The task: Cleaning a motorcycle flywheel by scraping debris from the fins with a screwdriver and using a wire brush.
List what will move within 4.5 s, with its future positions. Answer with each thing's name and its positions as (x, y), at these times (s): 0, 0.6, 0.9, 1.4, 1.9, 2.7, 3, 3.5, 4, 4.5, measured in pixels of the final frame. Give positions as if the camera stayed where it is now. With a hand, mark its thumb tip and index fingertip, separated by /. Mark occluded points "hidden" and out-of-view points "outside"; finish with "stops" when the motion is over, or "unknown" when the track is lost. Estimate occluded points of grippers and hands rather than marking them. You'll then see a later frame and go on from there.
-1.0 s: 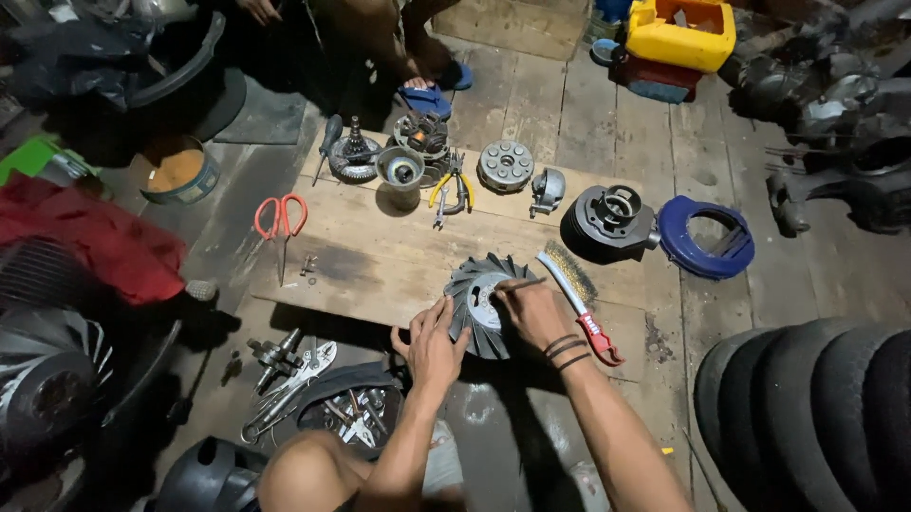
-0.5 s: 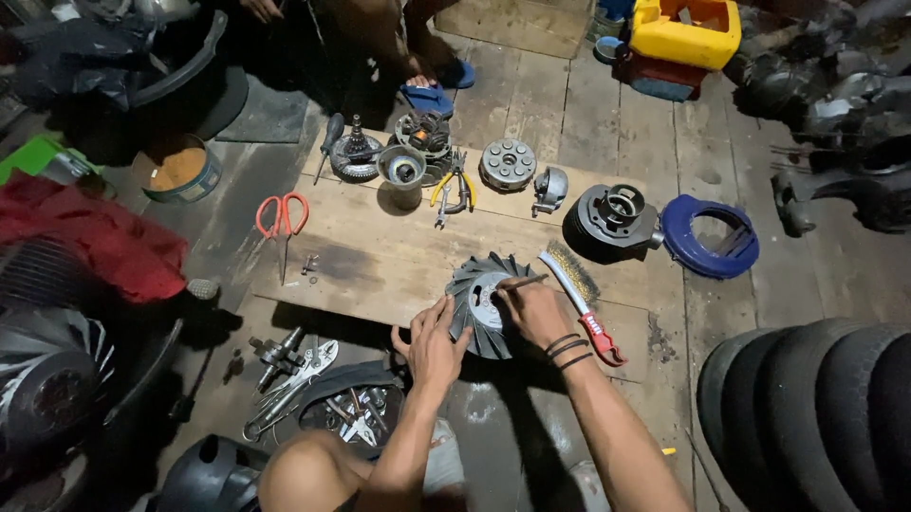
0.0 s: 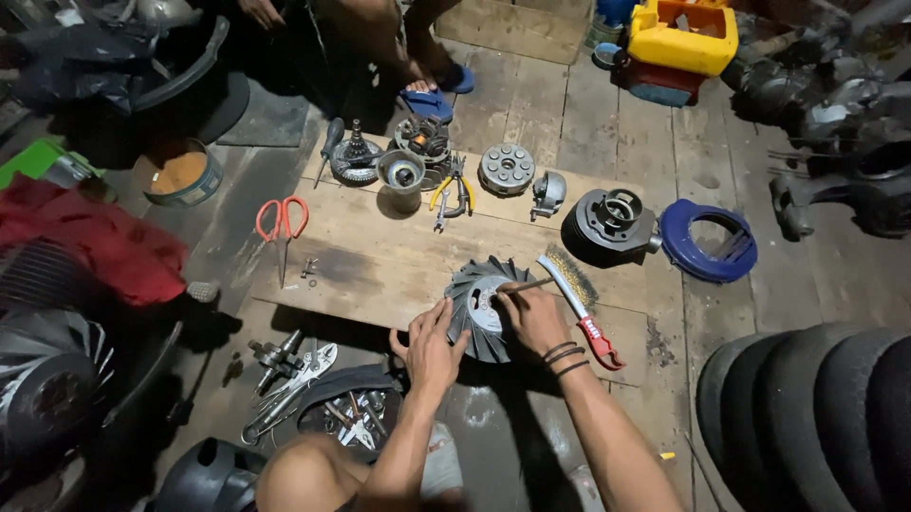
thin metal rod (screwdriver shaft): (528, 286) (526, 295) (547, 289) (528, 279) (522, 281) (529, 286) (607, 314) (595, 352) (628, 364) (634, 379)
left hand: (468, 333)/(449, 301) (468, 333)/(450, 301) (468, 331)/(450, 300) (468, 331)/(452, 298) (468, 332)/(452, 299) (467, 332)/(451, 299) (473, 326)/(456, 302) (523, 348)/(521, 336) (494, 365)/(488, 362) (496, 379)/(486, 383)
right hand: (502, 298)/(498, 295) (500, 305)/(496, 302) (515, 300)/(511, 294) (502, 294)/(501, 294) (499, 296)/(499, 294) (505, 300)/(504, 299) (559, 306)/(555, 302) (553, 344)/(542, 340) (585, 348)/(577, 343) (585, 362)/(579, 356)

